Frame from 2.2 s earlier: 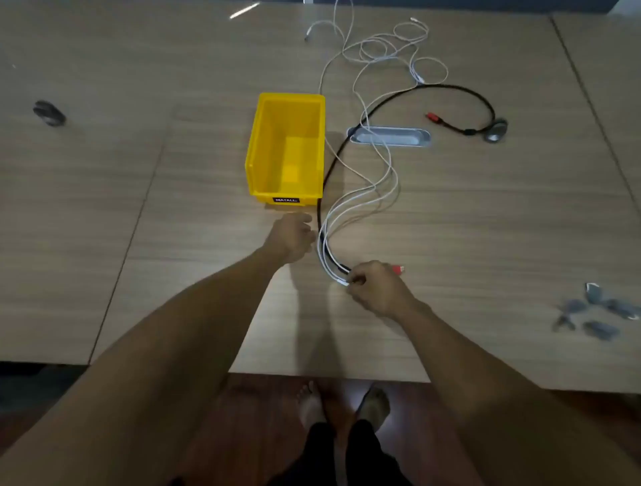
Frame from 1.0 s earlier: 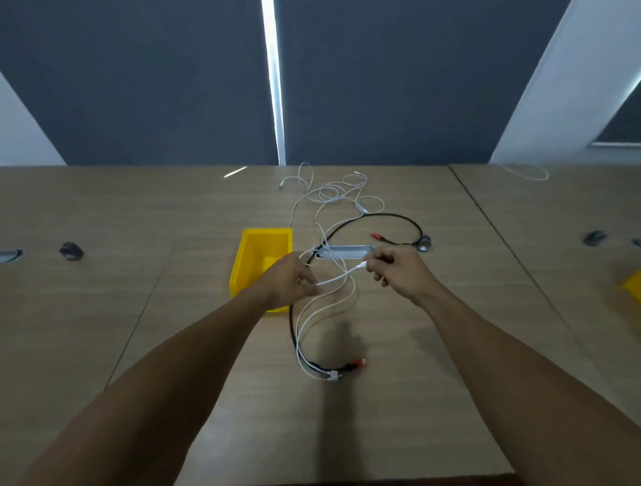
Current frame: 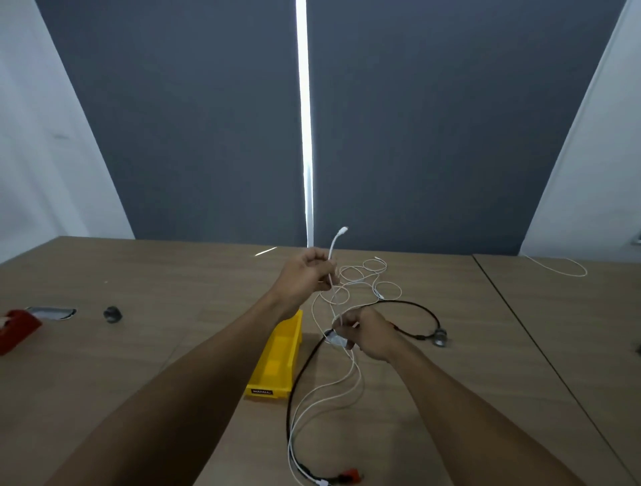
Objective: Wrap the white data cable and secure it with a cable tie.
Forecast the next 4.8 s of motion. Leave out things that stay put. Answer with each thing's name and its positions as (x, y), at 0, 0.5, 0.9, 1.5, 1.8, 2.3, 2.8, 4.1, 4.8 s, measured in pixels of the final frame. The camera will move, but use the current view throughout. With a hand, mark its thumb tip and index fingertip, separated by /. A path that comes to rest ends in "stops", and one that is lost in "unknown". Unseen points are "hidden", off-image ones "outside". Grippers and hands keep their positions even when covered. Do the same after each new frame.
white data cable: (334, 311) (323, 302) (313, 315) (316, 271) (319, 276) (315, 299) (321, 268) (323, 290) (324, 253)
left hand: (335, 262)/(335, 265) (299, 212)/(293, 221) (279, 245)/(261, 250) (279, 266)/(289, 283) (282, 266)/(299, 275) (272, 220)/(284, 225) (289, 240)/(285, 255) (285, 235)/(296, 245) (280, 246)/(285, 266)
right hand: (342, 332)/(341, 340) (342, 338)/(346, 344) (356, 312)/(355, 320) (314, 278)/(336, 281) (310, 282)/(332, 285) (345, 327)/(341, 335) (347, 278)/(359, 286) (345, 312)/(346, 319) (350, 273)/(360, 280)

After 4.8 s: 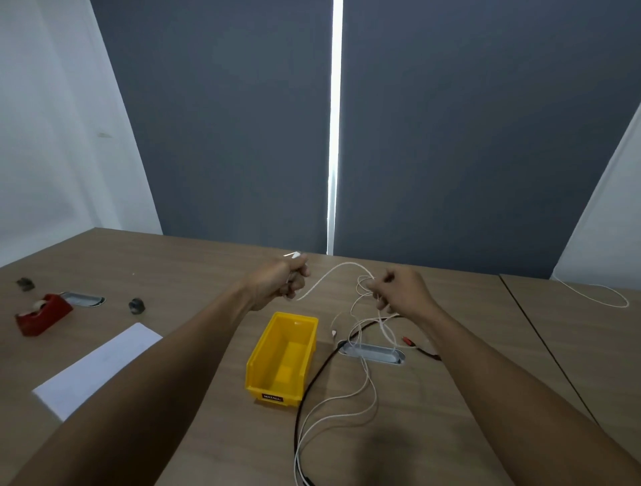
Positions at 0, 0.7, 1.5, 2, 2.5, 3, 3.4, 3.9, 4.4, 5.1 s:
white data cable: (346, 265) (337, 278) (339, 289) (351, 255) (336, 267) (321, 283) (333, 277) (340, 259) (322, 266) (333, 281)
left hand: (303, 254)/(306, 275) (288, 250)/(310, 260) (299, 236)/(299, 247) (320, 286)/(321, 310) (299, 244)/(323, 258) (271, 222)/(278, 221) (297, 240)/(312, 250) (319, 280)/(321, 305) (276, 245)/(299, 253) (327, 267)/(332, 290)
right hand: (371, 286)/(381, 295) (352, 286)/(359, 294) (375, 307)/(388, 314) (370, 252)/(380, 260) (352, 279)/(361, 288) (389, 351)/(387, 358) (378, 293)/(391, 299) (376, 251)/(385, 260) (355, 287)/(365, 297) (392, 278)/(400, 280)

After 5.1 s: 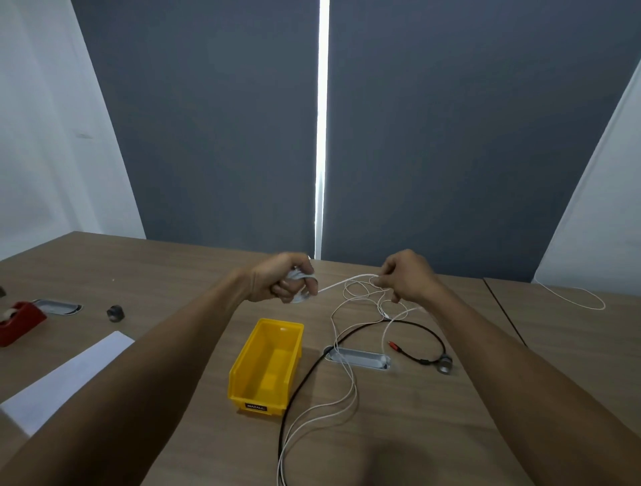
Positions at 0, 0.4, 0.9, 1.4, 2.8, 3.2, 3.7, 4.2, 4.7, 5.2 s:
white data cable: (316, 288) (328, 257) (293, 254) (297, 249) (292, 236) (314, 288) (305, 259) (283, 248) (334, 287) (310, 256)
left hand: (309, 273)/(314, 297) (312, 255)/(316, 288) (262, 229)/(274, 234) (289, 223)/(289, 232) (281, 211)/(292, 214) (326, 282)/(322, 306) (301, 251)/(310, 278) (271, 228)/(277, 228) (342, 274)/(334, 291) (329, 249)/(326, 283)
right hand: (375, 283)/(383, 285) (365, 262)/(374, 263) (352, 291)/(357, 297) (393, 305)/(389, 314) (391, 322)/(387, 327) (391, 294)/(404, 297) (368, 279)/(380, 288) (369, 304)/(367, 309) (377, 280)/(390, 282) (360, 268)/(367, 273)

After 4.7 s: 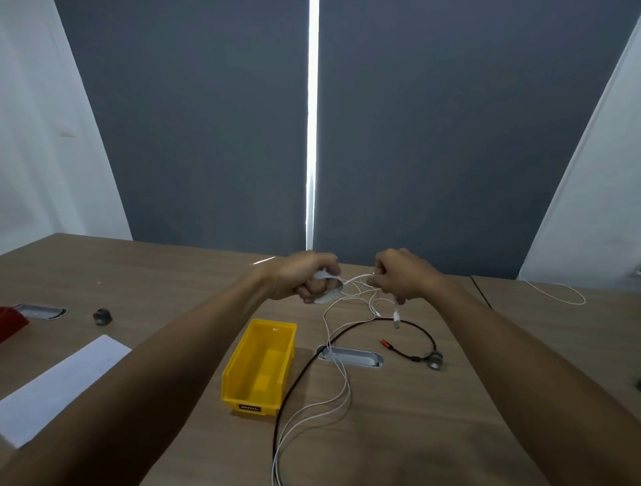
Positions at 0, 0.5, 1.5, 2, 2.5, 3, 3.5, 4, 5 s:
white data cable: (329, 286) (304, 255) (322, 264) (320, 276) (320, 295) (342, 276) (345, 283) (363, 313) outside
left hand: (336, 272)/(329, 289) (322, 248)/(320, 282) (308, 237)/(322, 256) (323, 247)/(318, 257) (317, 260)/(316, 255) (334, 265)/(344, 257) (336, 272)/(343, 259) (348, 302)/(347, 317) (547, 477)/outside
right hand: (370, 279)/(383, 280) (354, 267)/(360, 272) (340, 255)/(336, 270) (334, 277)/(337, 277) (328, 284)/(332, 278) (350, 266)/(352, 266) (353, 270)/(354, 257) (376, 301)/(370, 298) outside

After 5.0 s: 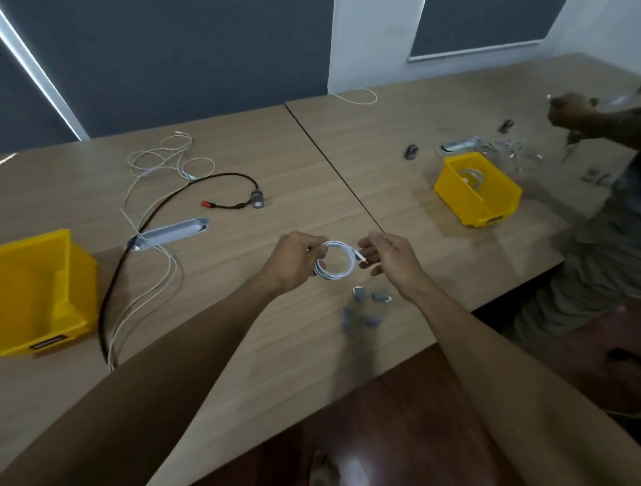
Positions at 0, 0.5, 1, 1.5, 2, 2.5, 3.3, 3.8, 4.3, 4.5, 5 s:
white data cable: (335, 260) (336, 280) (330, 290) (307, 248) (268, 239) (252, 210) (266, 209) (263, 200) (263, 204) (261, 206) (247, 204)
grey cable tie: (347, 319) (349, 317) (356, 305) (312, 228) (260, 223) (230, 189) (248, 179) (248, 170) (250, 178) (250, 179) (242, 179)
left hand: (319, 250)/(325, 255) (321, 272)/(328, 276) (319, 274)/(324, 283) (296, 236)/(298, 247) (257, 225)/(261, 226) (243, 197)/(252, 198) (254, 202)/(258, 204) (252, 192)/(254, 187) (250, 195)/(253, 202) (247, 195)/(252, 199) (231, 203)/(243, 201)
right hand: (371, 239)/(361, 249) (362, 308)/(352, 305) (353, 296)/(350, 299) (326, 214)/(327, 220) (276, 201)/(278, 205) (259, 216)/(254, 199) (258, 184)/(261, 183) (255, 176)/(256, 145) (258, 179)/(260, 187) (258, 180)/(265, 190) (247, 177)/(252, 188)

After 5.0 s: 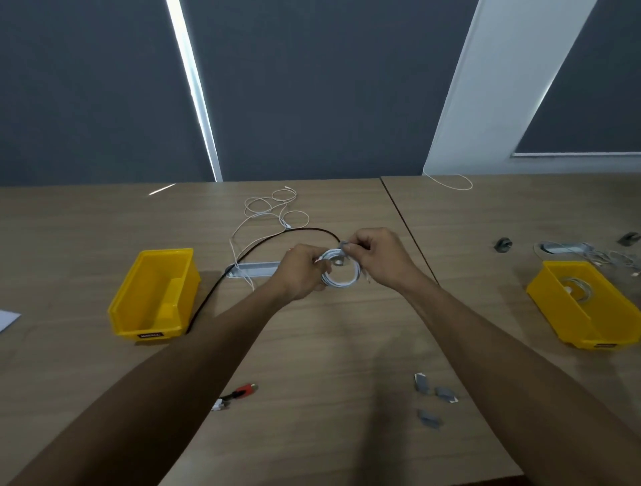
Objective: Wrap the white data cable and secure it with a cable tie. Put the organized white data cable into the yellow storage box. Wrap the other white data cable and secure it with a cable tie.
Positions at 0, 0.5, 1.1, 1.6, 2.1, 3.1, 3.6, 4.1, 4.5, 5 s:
white data cable: (340, 268) (235, 261) (149, 267) (155, 280) (154, 284) (155, 292) stops
grey cable tie: (344, 248) (233, 239) (141, 253) (143, 272) (142, 278) (147, 285) (147, 285) (147, 285) (147, 285) hidden
white data cable: (238, 269) (238, 269) (238, 269) (238, 269) (238, 269) (240, 274) (245, 277) (236, 275) (231, 273) (227, 240)
left hand: (326, 263)/(336, 264) (217, 258)/(232, 252) (133, 275)/(138, 276) (151, 297)/(153, 289) (151, 289)/(156, 286) (185, 401)/(190, 400) (184, 412)/(193, 408) (197, 369)/(197, 366) (193, 266)/(195, 272) (148, 166)/(142, 172)
right hand: (346, 245)/(347, 254) (249, 260)/(250, 256) (162, 259)/(164, 260) (173, 270)/(164, 268) (165, 262)/(159, 264) (223, 397)/(218, 394) (223, 415)/(219, 412) (227, 346)/(230, 350) (218, 304)/(216, 289) (231, 268)/(229, 280)

